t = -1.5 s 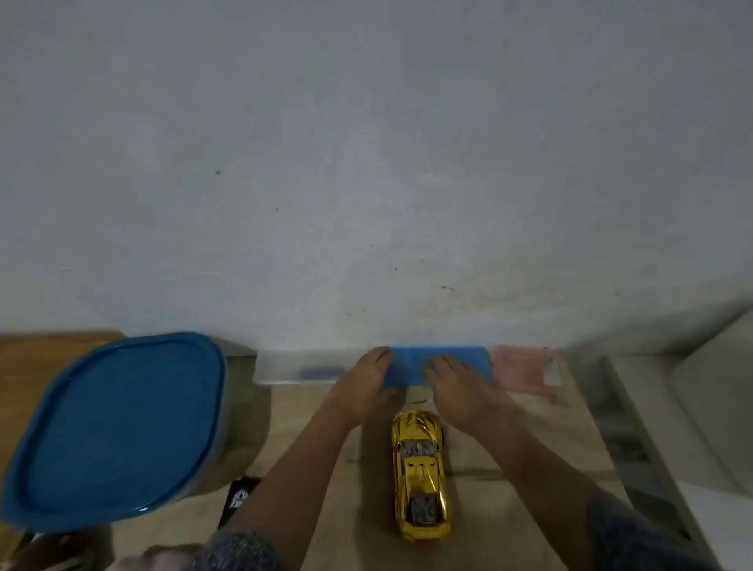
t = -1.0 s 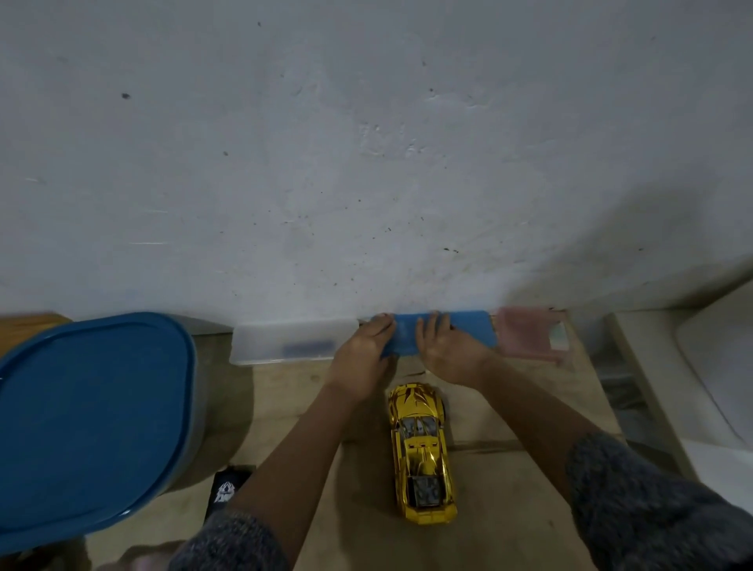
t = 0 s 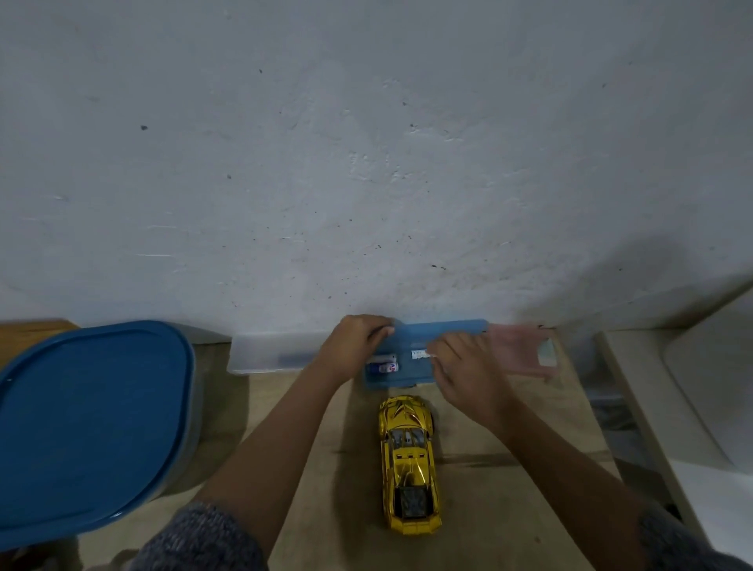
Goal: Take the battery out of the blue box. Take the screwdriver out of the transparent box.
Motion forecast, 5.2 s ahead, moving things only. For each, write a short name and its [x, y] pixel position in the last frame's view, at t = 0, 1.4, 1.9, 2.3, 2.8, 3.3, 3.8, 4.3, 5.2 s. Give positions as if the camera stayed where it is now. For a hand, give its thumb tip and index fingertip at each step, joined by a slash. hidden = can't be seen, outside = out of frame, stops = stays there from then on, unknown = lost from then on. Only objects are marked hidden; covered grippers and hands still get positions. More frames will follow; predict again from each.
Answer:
bunch of new blue-white batteries: [382, 365] [380, 374] [414, 358] [460, 389] [446, 379] [452, 381] stops
left hand: [389, 327]/[392, 321] [389, 321]/[393, 314] [388, 328]/[394, 317] [391, 371]/[402, 353] [394, 366]/[407, 343] [398, 367]/[409, 340] [366, 358]/[368, 332] [276, 386]/[232, 351] [267, 375]/[236, 349]
right hand: [433, 361]/[429, 357] [368, 375]/[379, 380] [412, 361]/[410, 352] [455, 389]/[456, 395] [449, 388]/[449, 377] [442, 366]/[437, 352] [437, 358]/[432, 350] [304, 366]/[290, 345] [296, 360]/[279, 339]

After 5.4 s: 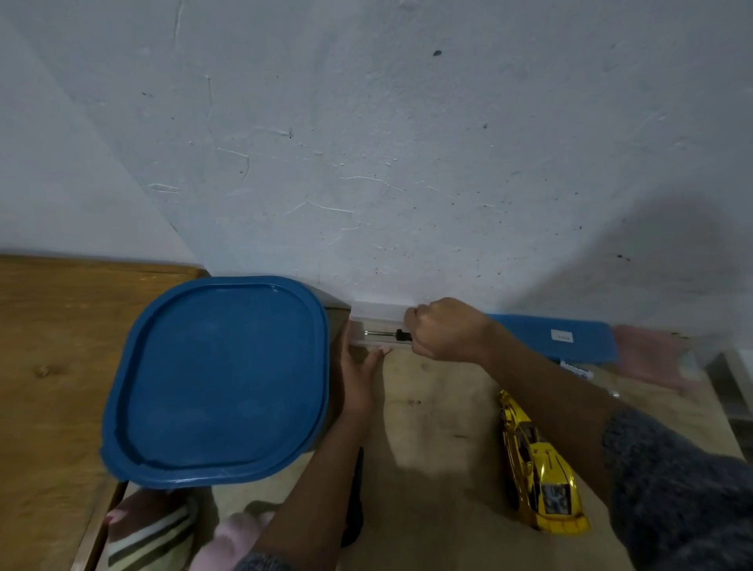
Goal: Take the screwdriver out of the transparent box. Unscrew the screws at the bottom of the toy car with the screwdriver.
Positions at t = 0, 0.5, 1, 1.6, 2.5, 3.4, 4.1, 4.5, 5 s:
transparent plastic box: [406, 328] [414, 322] [415, 327] [445, 369] stops
gold toy car: [540, 467] [540, 467] [540, 467] [540, 467] [543, 461] [744, 418] outside outside [745, 472]
black-handled screwdriver: [398, 336] [398, 336] [408, 351] [514, 342] [713, 548] outside stops
black battery cover: hidden hidden hidden hidden hidden [694, 383] outside outside [704, 441]
left hand: [386, 348]/[352, 318] [383, 339]/[354, 316] [381, 353]/[353, 327] [377, 356]/[353, 327] [565, 447]/[529, 384] [715, 388]/[691, 308] outside [743, 507]/outside [704, 540]/[707, 417]
right hand: [415, 331]/[417, 325] [426, 310]/[432, 309] [414, 345]/[408, 334] [499, 342]/[500, 334] [648, 523]/[671, 526] [702, 438]/[638, 405] outside [752, 501]/outside [711, 520]/[688, 419]

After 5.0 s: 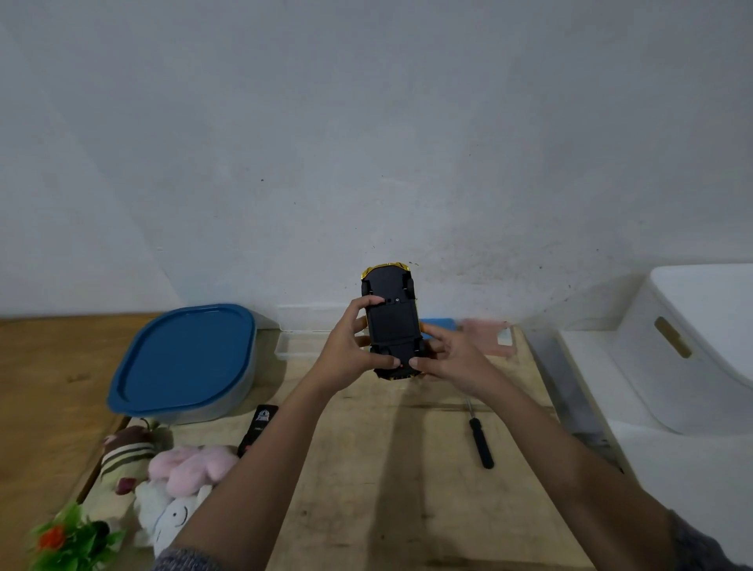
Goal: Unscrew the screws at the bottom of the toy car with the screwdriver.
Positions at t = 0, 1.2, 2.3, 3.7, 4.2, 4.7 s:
gold toy car: [392, 320] [355, 262] [338, 254] [334, 270] [333, 276] [334, 264]
black-handled screwdriver: [478, 433] [423, 233] [384, 245] [360, 250] [346, 242] [349, 236]
black battery cover: [397, 321] [360, 266] [348, 259] [343, 275] [343, 282] [343, 271]
left hand: [398, 366]/[385, 305] [367, 308]/[350, 246] [359, 300]/[334, 238] [352, 311]/[337, 255] [351, 316]/[337, 262] [351, 307]/[336, 251]
right hand: [409, 362]/[408, 322] [427, 243]/[438, 237] [400, 248]/[408, 244] [373, 241]/[385, 251] [360, 242]/[365, 237] [365, 219]/[380, 228]

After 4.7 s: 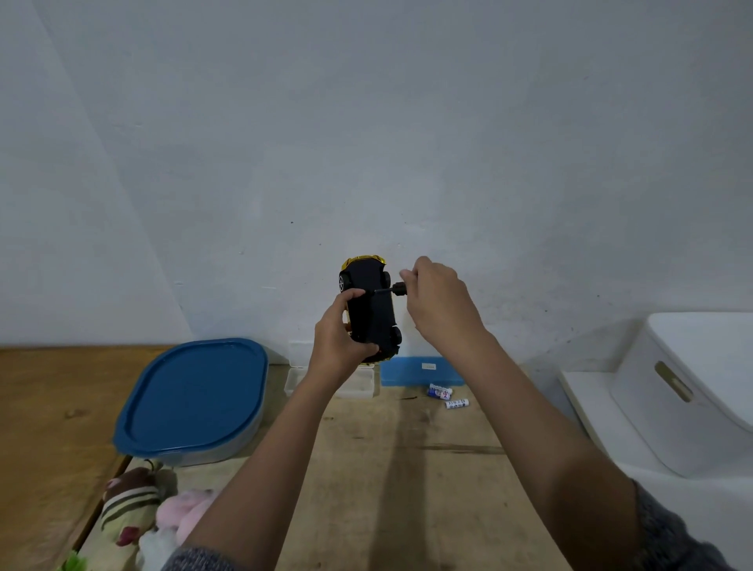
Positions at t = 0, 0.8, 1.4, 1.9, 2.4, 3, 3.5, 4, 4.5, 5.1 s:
gold toy car: [369, 308] [380, 296] [385, 298] [389, 302] [387, 300] [376, 299] [378, 304] [380, 311] [378, 324] [355, 381]
black-handled screwdriver: [402, 288] [411, 270] [418, 274] [422, 270] [418, 273] [405, 263] [403, 275] [409, 280] [412, 298] [457, 365]
black battery cover: [372, 313] [382, 299] [389, 299] [394, 302] [391, 299] [382, 298] [384, 304] [386, 312] [383, 326] [359, 383]
left hand: [379, 349]/[365, 294] [390, 335]/[374, 281] [395, 336]/[380, 283] [398, 340]/[383, 287] [396, 338]/[380, 286] [387, 335]/[369, 283] [389, 340]/[372, 288] [390, 346]/[373, 295] [389, 361]/[370, 309] [365, 418]/[351, 365]
right hand: [401, 268]/[411, 275] [404, 267]/[403, 256] [422, 255]/[428, 266] [417, 274]/[409, 264] [423, 257]/[427, 263] [397, 264]/[391, 253] [405, 262]/[406, 266] [416, 286]/[401, 280] [419, 298]/[411, 288] [463, 370]/[461, 367]

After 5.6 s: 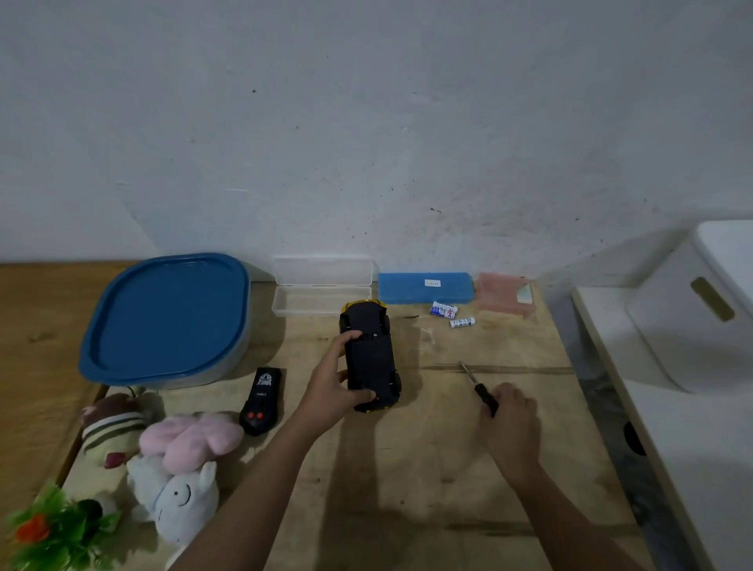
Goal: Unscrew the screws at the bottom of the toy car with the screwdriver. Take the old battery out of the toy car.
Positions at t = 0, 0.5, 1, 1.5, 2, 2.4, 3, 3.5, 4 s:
gold toy car: [369, 354] [359, 349] [351, 344] [355, 346] [345, 354] [349, 343] [350, 321] [347, 320] [355, 311]
black battery cover: [371, 356] [352, 350] [338, 343] [341, 347] [413, 365] [406, 378] stops
old blue-white battery: hidden hidden hidden [353, 336] [344, 345] [346, 335] [348, 314] [346, 313] [360, 296]
old blue-white battery: hidden hidden hidden hidden [346, 355] [349, 344] [352, 323] [350, 323] [355, 314]
old blue-white battery: hidden hidden hidden hidden [347, 364] [352, 354] [358, 332] [353, 332] [359, 324]
left hand: [375, 395]/[365, 336] [366, 392]/[355, 321] [359, 384]/[343, 314] [359, 386]/[348, 317] [351, 395]/[336, 321] [361, 382]/[321, 302] [377, 360]/[320, 285] [372, 361]/[316, 282] [373, 355]/[323, 270]
right hand: [487, 408]/[494, 407] [384, 351]/[373, 323] [363, 348]/[360, 318] [368, 342]/[368, 335] [434, 367]/[433, 362] [421, 358]/[419, 344] [369, 325]/[362, 304] [364, 319]/[361, 309] [371, 286]/[366, 286]

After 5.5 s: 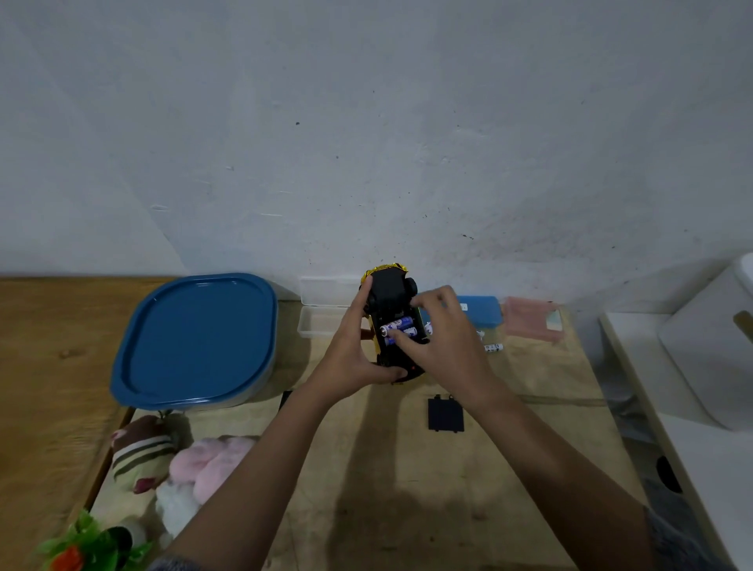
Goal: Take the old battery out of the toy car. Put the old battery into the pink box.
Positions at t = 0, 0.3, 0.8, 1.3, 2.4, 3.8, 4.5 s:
gold toy car: [395, 323] [401, 323] [391, 309] [395, 311] [408, 341] [385, 381] [387, 377]
old blue-white battery: hidden hidden [454, 330] [453, 330] [452, 329] [508, 423] hidden
old blue-white battery: [398, 325] [406, 322] [439, 325] [441, 323] [441, 318] [507, 412] hidden
old blue-white battery: [401, 336] [400, 338] [398, 322] [406, 325] [411, 338] [502, 401] hidden
left hand: [406, 371]/[372, 276] [409, 373]/[379, 275] [408, 358]/[360, 270] [415, 361]/[366, 273] [413, 383]/[388, 288] [404, 399]/[398, 355] [538, 331]/[531, 301]
right hand: [392, 328]/[409, 301] [399, 318]/[398, 314] [421, 320]/[414, 321] [424, 318]/[421, 317] [420, 312]/[422, 327] [498, 377]/[490, 385] [542, 328]/[540, 313]

